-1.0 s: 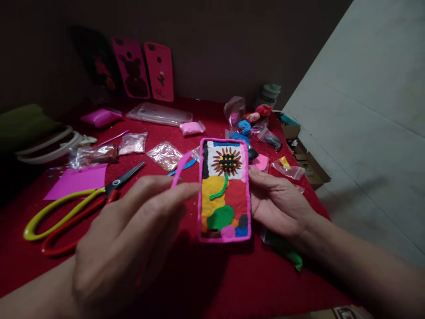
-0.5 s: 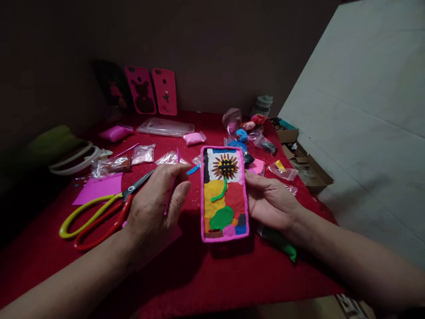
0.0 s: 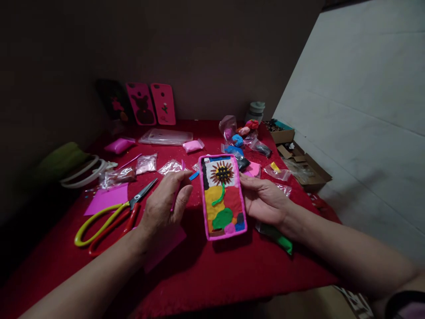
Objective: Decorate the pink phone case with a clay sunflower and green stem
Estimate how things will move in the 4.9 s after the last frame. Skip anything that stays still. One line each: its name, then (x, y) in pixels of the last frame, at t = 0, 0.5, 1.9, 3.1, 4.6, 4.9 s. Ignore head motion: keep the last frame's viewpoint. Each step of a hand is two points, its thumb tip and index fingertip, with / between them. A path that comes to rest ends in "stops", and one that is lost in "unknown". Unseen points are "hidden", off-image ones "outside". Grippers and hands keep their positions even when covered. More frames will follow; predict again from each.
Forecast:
pink phone case with clay sunflower: (222, 197) (223, 197) (214, 207) stops
pink sculpting tool: (177, 191) (177, 194) hidden hidden (184, 203) (184, 203)
bag of green clay: (276, 237) (276, 237) (276, 237) (275, 224) (249, 215) (253, 226)
left hand: (188, 187)/(193, 176) (189, 188)/(194, 176) (189, 189)/(194, 184) unknown
right hand: (233, 181)/(225, 172) (233, 182)/(226, 173) (240, 180)/(237, 178) (264, 226)/(260, 200) (250, 220)/(241, 190) (257, 232)/(247, 203)

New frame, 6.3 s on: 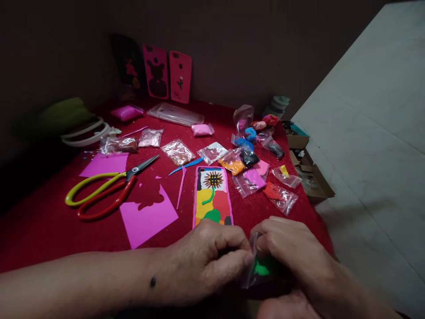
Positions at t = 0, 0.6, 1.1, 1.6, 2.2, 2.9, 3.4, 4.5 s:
bag of green clay: (262, 266) (261, 275) (256, 268) (256, 259) (268, 279) (260, 240) (258, 239) (261, 235)
left hand: (253, 261)/(243, 277) (256, 262)/(243, 282) (243, 258)/(229, 273) (236, 249)/(240, 259) (246, 285)/(243, 287) (242, 239)/(251, 258) (251, 239)/(235, 267) (256, 237)/(244, 259)
right hand: outside/(262, 272) (261, 256)/(255, 272) (269, 259)/(262, 276) (270, 250)/(251, 255) (268, 277)/(248, 256) (256, 254)/(244, 228) (256, 248)/(246, 226) (252, 248)/(248, 211)

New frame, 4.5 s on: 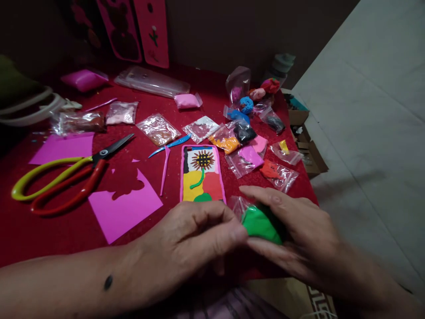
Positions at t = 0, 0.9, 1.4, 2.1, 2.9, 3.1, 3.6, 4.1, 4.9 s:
bag of green clay: (257, 223) (254, 216) (250, 225) (251, 233) (257, 214) (267, 208) (270, 198) (264, 205) (263, 212)
small piece of green clay: hidden hidden hidden hidden (228, 203) (227, 198) (231, 211) (233, 225) (232, 236)
left hand: (250, 228)/(236, 251) (239, 207)/(232, 244) (238, 234)/(225, 262) (242, 241)/(228, 262) (234, 199)/(224, 220) (232, 197)/(221, 222) (243, 210)/(223, 226) (241, 221)/(226, 234) (233, 232)/(225, 245)
right hand: (246, 238)/(240, 196) (240, 237)/(239, 198) (235, 246)/(233, 206) (243, 253)/(234, 216) (246, 219)/(240, 211) (256, 210)/(263, 203) (268, 176)/(259, 178) (261, 185)/(266, 187) (254, 185)/(256, 186)

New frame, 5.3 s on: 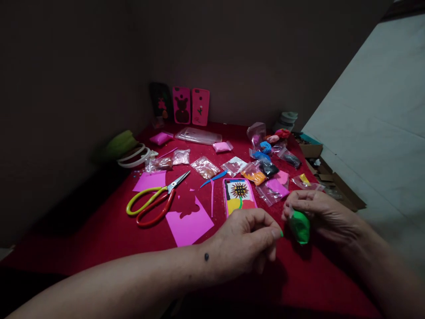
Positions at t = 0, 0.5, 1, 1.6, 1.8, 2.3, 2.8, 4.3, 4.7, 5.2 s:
bag of green clay: (299, 227) (296, 236) (300, 234) (291, 216) (291, 216) (291, 216) (291, 216) hidden hidden hidden
small piece of green clay: (282, 234) (280, 232) (281, 233) (268, 204) (268, 205) hidden hidden (278, 193) (280, 194) (281, 196)
left hand: (281, 231)/(278, 239) (283, 230)/(277, 239) (282, 231)/(278, 238) (275, 203)/(266, 214) (276, 203)/(264, 214) (279, 214)/(281, 227) outside outside outside outside
right hand: (287, 203)/(293, 209) (280, 217)/(280, 213) (281, 214)/(283, 209) (276, 206)/(267, 196) (261, 212)/(255, 201) (274, 191)/(269, 195) (274, 186)/(272, 187) (279, 190)/(271, 192) (276, 198)/(274, 193) (279, 196)/(276, 198)

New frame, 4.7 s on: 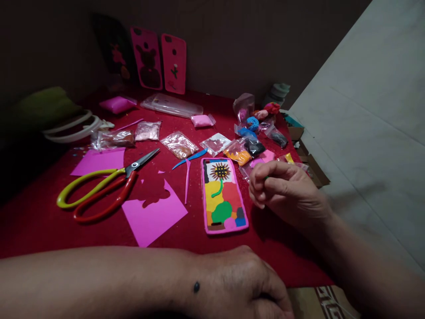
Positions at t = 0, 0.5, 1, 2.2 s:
small piece of green clay: (268, 177) (270, 180) (258, 178) (263, 178)
right hand: (264, 182)/(260, 176) (268, 180)/(263, 183) (259, 181)/(247, 174) (264, 171)/(257, 187)

